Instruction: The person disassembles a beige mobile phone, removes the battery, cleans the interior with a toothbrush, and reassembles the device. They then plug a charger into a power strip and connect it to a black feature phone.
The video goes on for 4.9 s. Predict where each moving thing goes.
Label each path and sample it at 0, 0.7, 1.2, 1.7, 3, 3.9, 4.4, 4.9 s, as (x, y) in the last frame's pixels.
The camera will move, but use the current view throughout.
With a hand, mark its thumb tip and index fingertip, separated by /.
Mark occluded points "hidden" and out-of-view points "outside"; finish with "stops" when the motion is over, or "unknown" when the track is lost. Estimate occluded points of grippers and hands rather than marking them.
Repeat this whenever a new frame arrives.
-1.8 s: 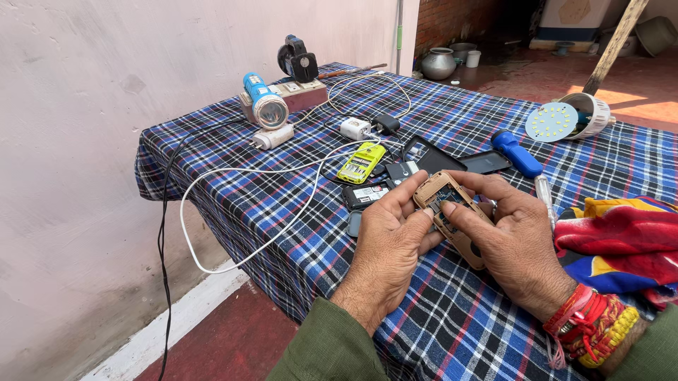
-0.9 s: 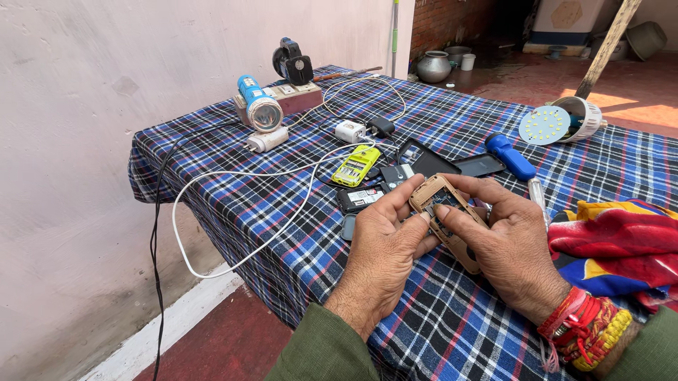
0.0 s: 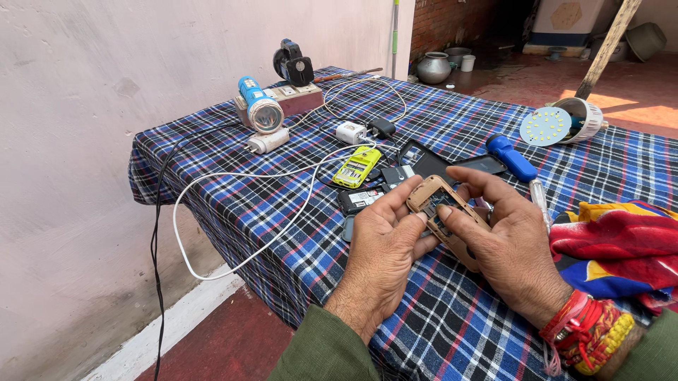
right hand: (442, 214)/(447, 177) (435, 222)/(447, 205) (438, 224)/(446, 208) (437, 225)/(443, 207) (442, 226)/(442, 207) (442, 226)/(442, 203) (442, 213)/(443, 189) (446, 209)/(447, 188)

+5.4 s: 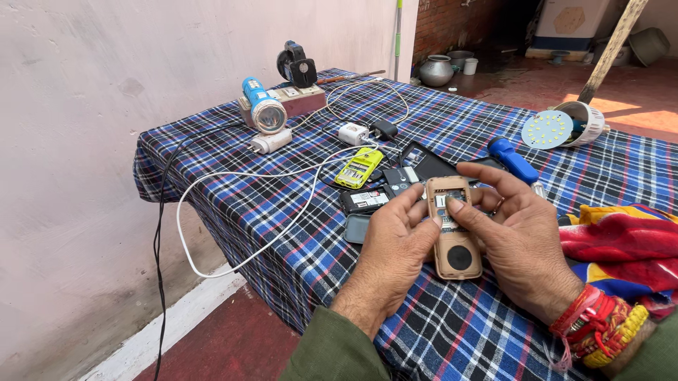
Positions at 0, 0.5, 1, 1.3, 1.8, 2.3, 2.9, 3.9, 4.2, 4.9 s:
beige mobile phone: (452, 228) (447, 220) (449, 223) (441, 225) (431, 220) (419, 224) (419, 226) (421, 232) stops
left hand: (438, 218)/(429, 184) (469, 251)/(429, 185) (461, 255)/(435, 191) (438, 263)/(427, 190) (424, 249)/(438, 206) (416, 248)/(424, 200) (432, 232)/(422, 202) (433, 240)/(424, 212) stops
right hand: (454, 205)/(455, 169) (462, 204)/(470, 179) (459, 211)/(463, 182) (462, 204)/(457, 186) (456, 210)/(449, 180) (446, 226)/(443, 200) (448, 225)/(440, 203) (447, 241)/(441, 215) (447, 244)/(439, 213) (445, 248)/(437, 214)

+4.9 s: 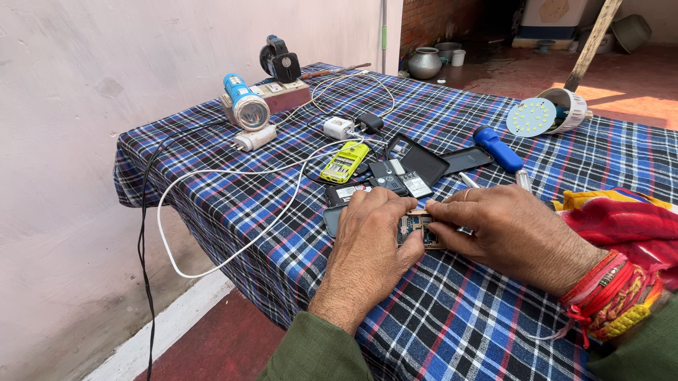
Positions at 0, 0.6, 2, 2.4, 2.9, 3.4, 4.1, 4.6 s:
right hand: (433, 242)/(423, 207) (436, 238)/(427, 207) (439, 246)/(425, 217) stops

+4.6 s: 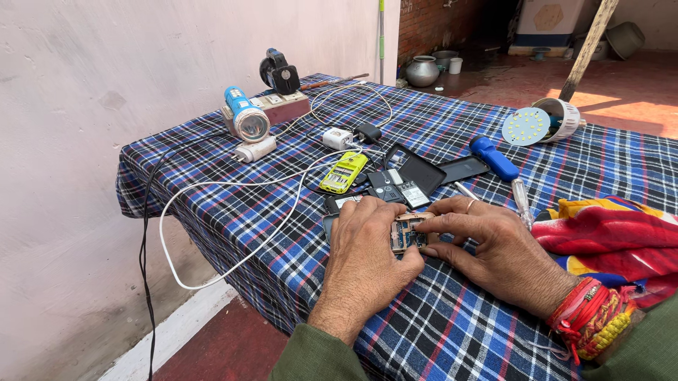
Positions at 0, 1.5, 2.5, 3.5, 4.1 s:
beige mobile phone: (402, 233) (402, 233) (401, 215) (401, 221) (404, 232)
white and purple toothbrush: (469, 194) (469, 194) (469, 194) (469, 194) (499, 200)
left hand: (415, 255)/(401, 214) (410, 243)/(402, 214) (423, 243)/(385, 167) (427, 249)/(418, 206) (425, 257)/(420, 215)
right hand: (429, 253)/(418, 227) (430, 229)/(422, 211) (446, 210)/(427, 196) (528, 189)/(534, 183) (492, 211)/(496, 173)

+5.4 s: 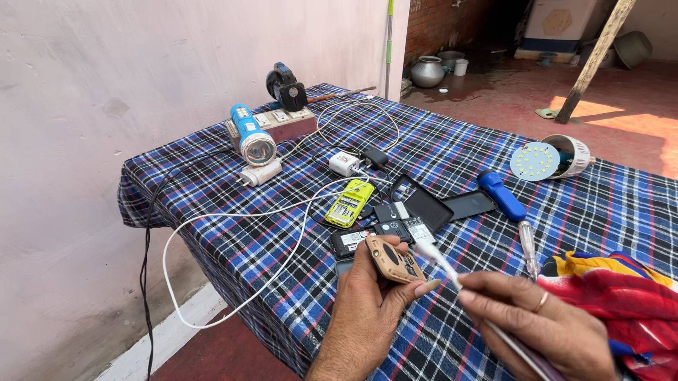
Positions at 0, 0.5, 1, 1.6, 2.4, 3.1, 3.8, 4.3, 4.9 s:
beige mobile phone: (395, 260) (395, 261) (393, 263) (393, 263) (395, 266) (395, 267) (398, 267) (399, 273) (400, 274)
white and purple toothbrush: (490, 323) (478, 325) (482, 328) (483, 326) (489, 324) (487, 321) (500, 317) (486, 323) (479, 298)
left hand: (426, 278)/(404, 242) (424, 282)/(407, 250) (424, 281)/(406, 249) (423, 283)/(405, 252) (423, 283)/(405, 250) (424, 283)/(405, 251) stops
right hand: (469, 315)/(460, 290) (464, 334)/(444, 299) (465, 336)/(451, 304) (465, 331)/(453, 303) (470, 328)/(460, 305) (466, 323)/(458, 301) (484, 321)/(474, 299) (495, 324)/(470, 316) (476, 319)/(461, 294)

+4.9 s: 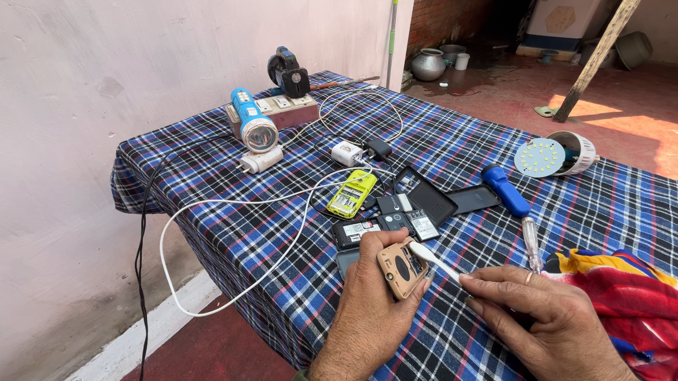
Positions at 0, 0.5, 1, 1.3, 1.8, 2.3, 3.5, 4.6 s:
white and purple toothbrush: (482, 293) (491, 292) (493, 292) (487, 298) (488, 293) (489, 292) (490, 290) (496, 291)
right hand: (478, 314)/(463, 288) (492, 310)/(474, 283) (491, 311)/(475, 284) (485, 313)/(467, 291) (485, 308)/(467, 287) (483, 307)/(467, 286) (488, 309)/(472, 287) (493, 307)/(476, 285)

